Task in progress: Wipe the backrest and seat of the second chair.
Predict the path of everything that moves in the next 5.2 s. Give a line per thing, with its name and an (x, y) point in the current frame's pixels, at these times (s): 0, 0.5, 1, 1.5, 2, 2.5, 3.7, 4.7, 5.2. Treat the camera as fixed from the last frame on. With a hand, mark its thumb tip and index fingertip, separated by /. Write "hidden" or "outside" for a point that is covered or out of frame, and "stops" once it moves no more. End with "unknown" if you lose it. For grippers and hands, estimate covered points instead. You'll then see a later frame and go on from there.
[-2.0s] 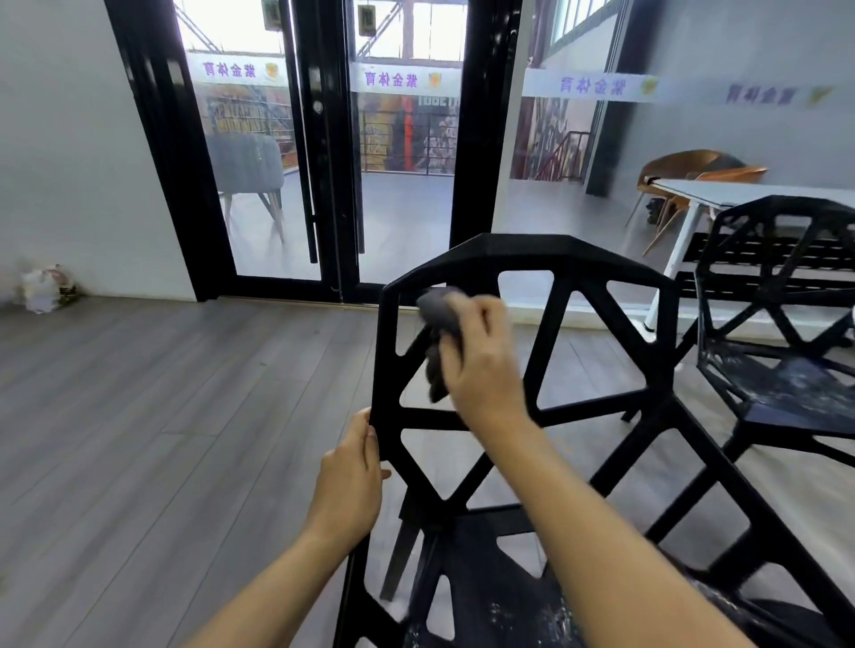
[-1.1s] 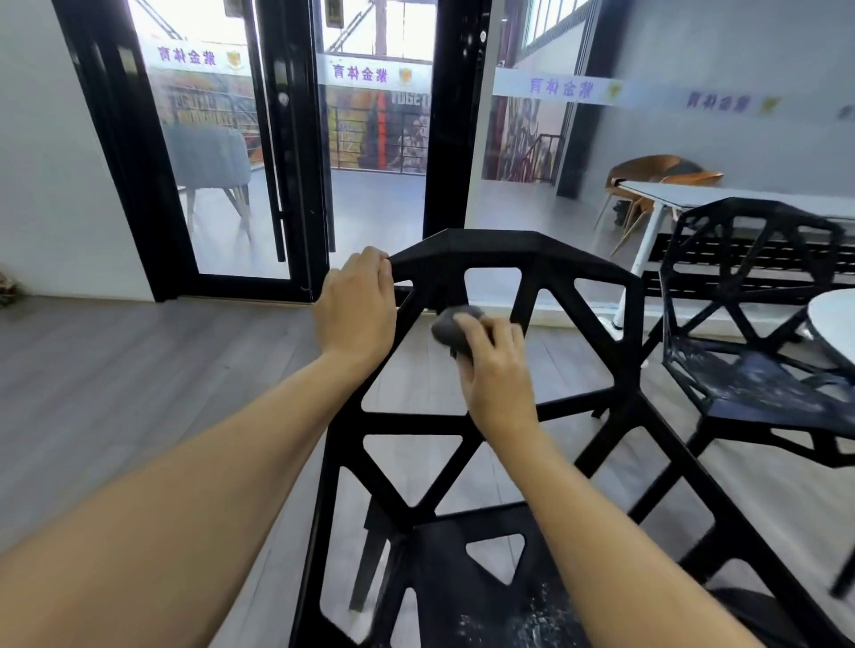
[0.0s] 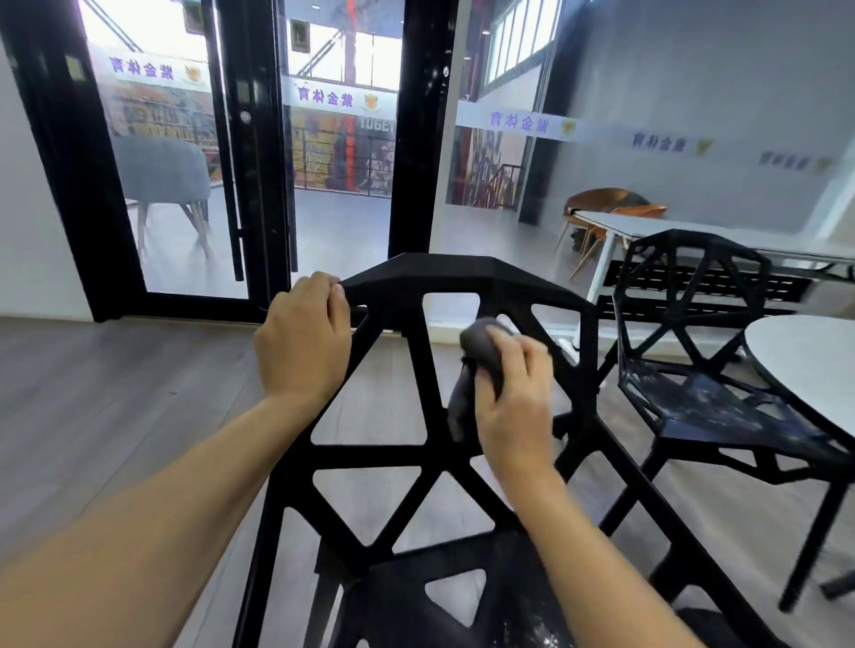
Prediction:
dark gray cleaning cloth: (477, 358) (461, 382) (444, 388) (435, 436) (333, 442) (346, 443) (245, 598) (348, 483) (352, 530)
left hand: (328, 286)/(332, 300) (327, 286)/(331, 296) (327, 287)/(330, 295) (325, 284)/(328, 290) (327, 284)/(334, 293) (244, 588)/(264, 557) (183, 630)/(237, 617) (264, 446)/(270, 427) (278, 435)/(293, 414)
right hand: (483, 371)/(491, 336) (450, 416)/(445, 378) (451, 413)/(452, 379) (439, 458)/(443, 426) (334, 445)/(336, 413) (353, 427)/(355, 408) (252, 617)/(237, 562) (342, 485)/(348, 453) (354, 545)/(347, 507)

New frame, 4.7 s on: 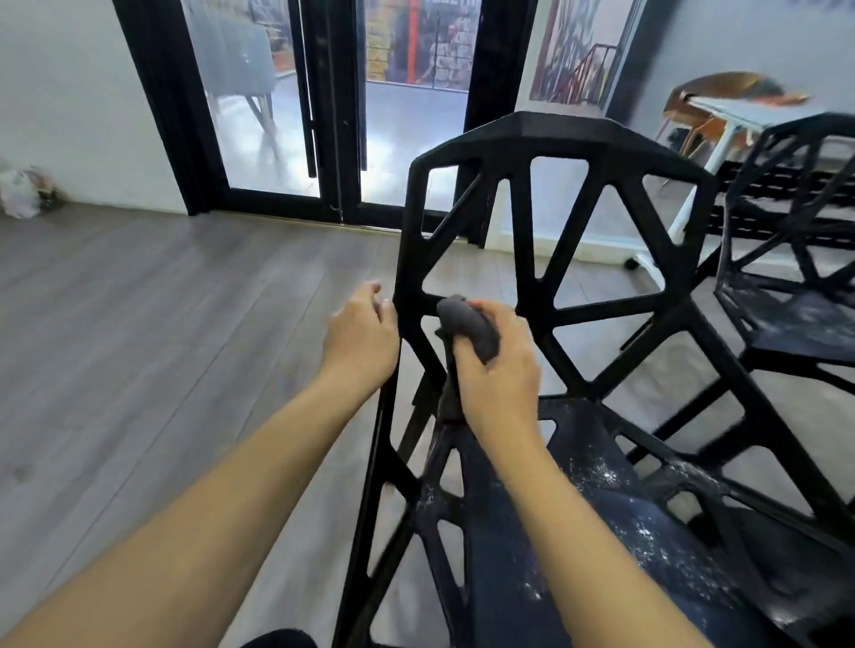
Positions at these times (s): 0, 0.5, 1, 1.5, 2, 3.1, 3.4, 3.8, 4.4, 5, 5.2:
dark gray cleaning cloth: (464, 331) (450, 383) (488, 335) (503, 331) (461, 379) (412, 410) (396, 502) (385, 611) (443, 487) (480, 443) (462, 478)
left hand: (387, 297)/(387, 286) (395, 292)/(406, 276) (399, 293)/(407, 279) (394, 296)/(405, 280) (390, 297)/(404, 277) (385, 370)/(403, 366) (386, 366)/(402, 367) (377, 381)/(397, 399) (384, 386)/(396, 404) stops
right hand: (459, 333)/(465, 306) (451, 395)/(446, 365) (490, 339)/(489, 312) (491, 351)/(502, 321) (465, 395)/(458, 369) (415, 435)/(407, 397) (401, 530)/(389, 485) outside/(361, 602) (443, 489)/(450, 463) (463, 405)/(465, 408) (450, 440)/(445, 426)

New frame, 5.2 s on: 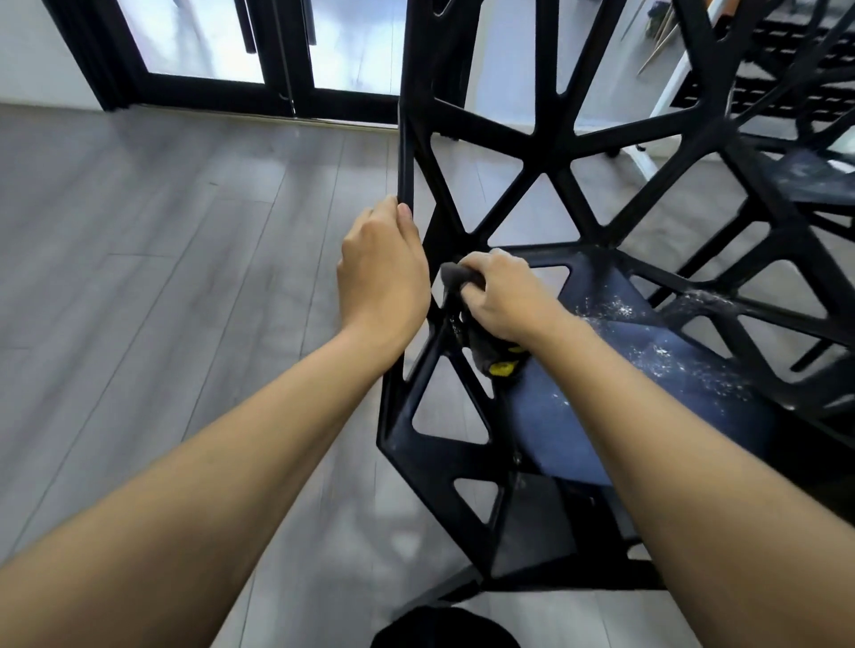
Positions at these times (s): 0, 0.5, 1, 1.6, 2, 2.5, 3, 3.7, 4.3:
dark gray cleaning cloth: (481, 325) (452, 405) (443, 344) (433, 384) (425, 493) (544, 431) (511, 454) (559, 382) (508, 338)
left hand: (392, 203)/(407, 235) (392, 204)/(407, 233) (390, 203)/(407, 234) (387, 205)/(404, 236) (390, 202)/(401, 235) (390, 201)/(404, 231) (390, 203)/(402, 237) (454, 242)/(461, 189) (483, 351)/(476, 289)
right hand: (467, 285)/(458, 275) (448, 407)/(442, 392) (442, 339)/(431, 325) (429, 378)/(428, 370) (399, 528)/(393, 512) (541, 378)/(543, 373) (520, 469)/(518, 431) (567, 382)/(563, 358) (517, 344)/(508, 319)

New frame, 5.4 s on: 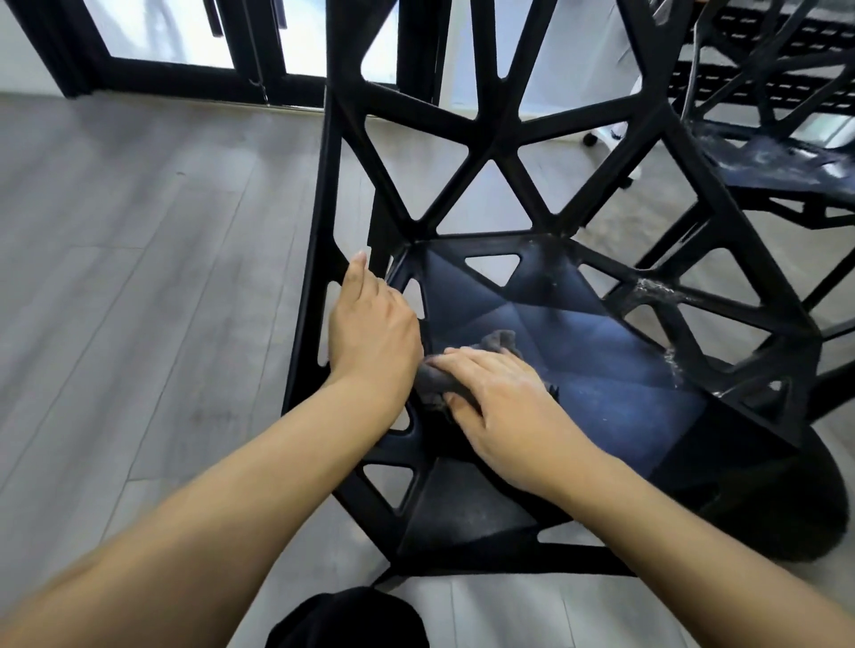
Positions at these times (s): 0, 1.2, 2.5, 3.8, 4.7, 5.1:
dark gray cleaning cloth: (454, 374) (413, 237) (509, 247) (609, 241) (565, 266) (522, 271)
left hand: (396, 312)/(374, 285) (394, 311)/(382, 306) (439, 308)/(424, 263) (447, 303)/(436, 256) (445, 301)/(432, 258) (447, 303)/(431, 262)
right hand: (453, 392)/(434, 363) (425, 236)/(427, 223) (525, 253)/(526, 240) (554, 228)/(554, 233) (554, 235)/(556, 233) (513, 234)/(520, 232)

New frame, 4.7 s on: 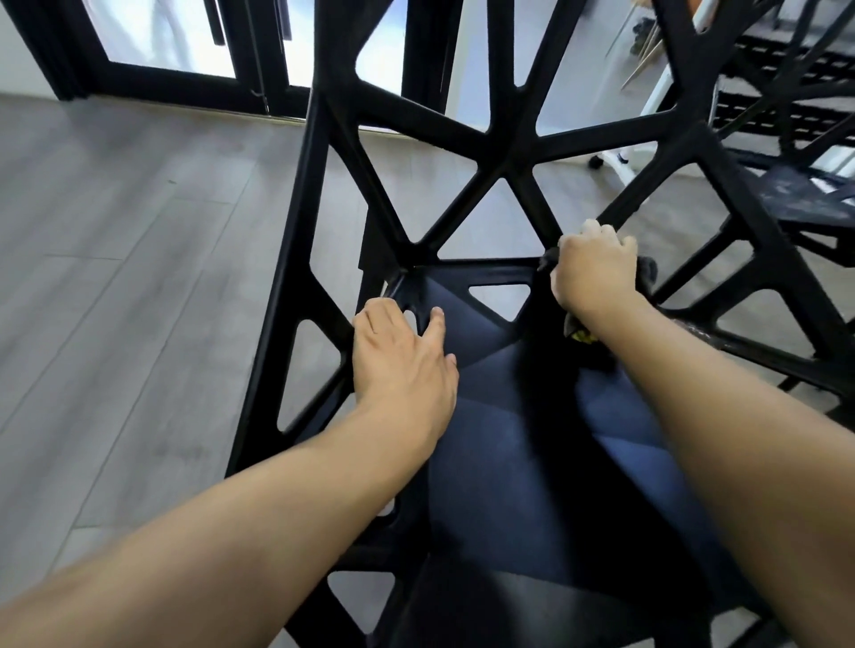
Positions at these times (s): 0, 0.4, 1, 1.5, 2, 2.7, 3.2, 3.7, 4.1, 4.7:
dark gray cleaning cloth: (585, 301) (536, 305) (482, 303) (637, 285) (540, 299) (688, 429) (626, 480) (474, 483) (517, 434) (587, 288)
black geometric lattice chair: (501, 271) (501, 271) (501, 271) (501, 271) (501, 271) (508, 275) (481, 289) (478, 285) stops
left hand: (450, 342)/(435, 290) (451, 343)/(434, 294) (438, 343)/(406, 333) (446, 341)/(402, 329) (411, 347)/(401, 317) (456, 364)/(446, 337) (406, 387)/(413, 346) (446, 405)/(444, 361) (474, 423)/(470, 374) (505, 352)/(488, 307)
right hand: (574, 264)/(575, 262) (528, 262)/(535, 260) (434, 252)/(445, 238) (582, 264)/(579, 248) (547, 311)/(547, 281) (705, 447)/(708, 420) (639, 521)/(628, 471) (500, 521)/(468, 471) (533, 463)/(516, 420) (562, 294)/(557, 274)

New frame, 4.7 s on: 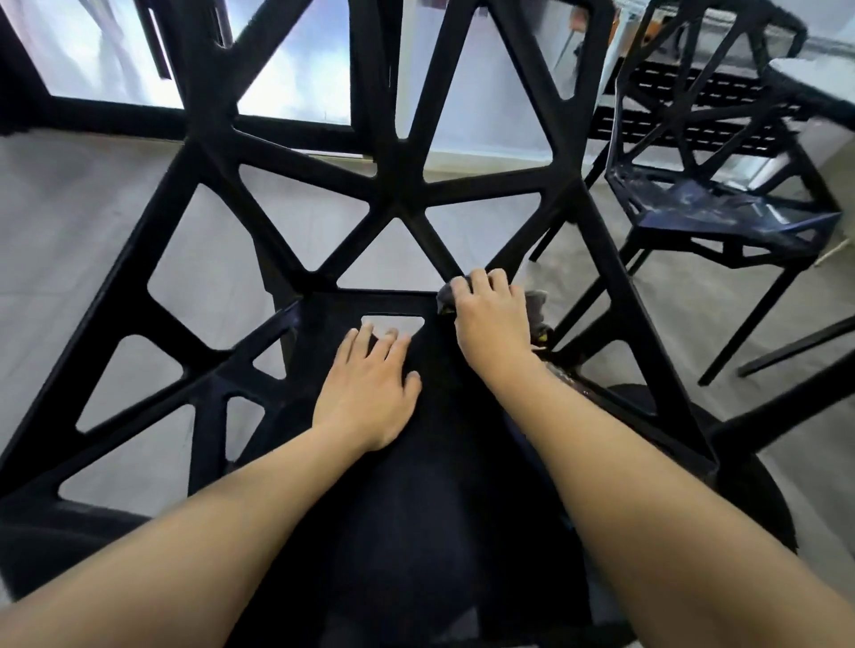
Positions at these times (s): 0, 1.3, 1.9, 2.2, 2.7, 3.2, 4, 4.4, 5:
dark gray cleaning cloth: (492, 305) (514, 318) (470, 373) (540, 359) (572, 386) (545, 482) (629, 509) (630, 376) (662, 351)
left hand: (415, 366)/(403, 327) (421, 364)/(398, 336) (408, 363)/(397, 337) (406, 362)/(396, 339) (412, 368)/(392, 347) (414, 365)/(390, 344) (422, 368)/(387, 345) (463, 359)/(421, 321) (466, 353)/(436, 309)
right hand: (470, 311)/(466, 294) (490, 313)/(486, 306) (483, 397)/(475, 372) (527, 362)/(521, 366) (586, 390)/(578, 378) (569, 507)/(558, 463) (645, 536)/(647, 488) (648, 398)/(654, 355) (680, 378)/(698, 343)

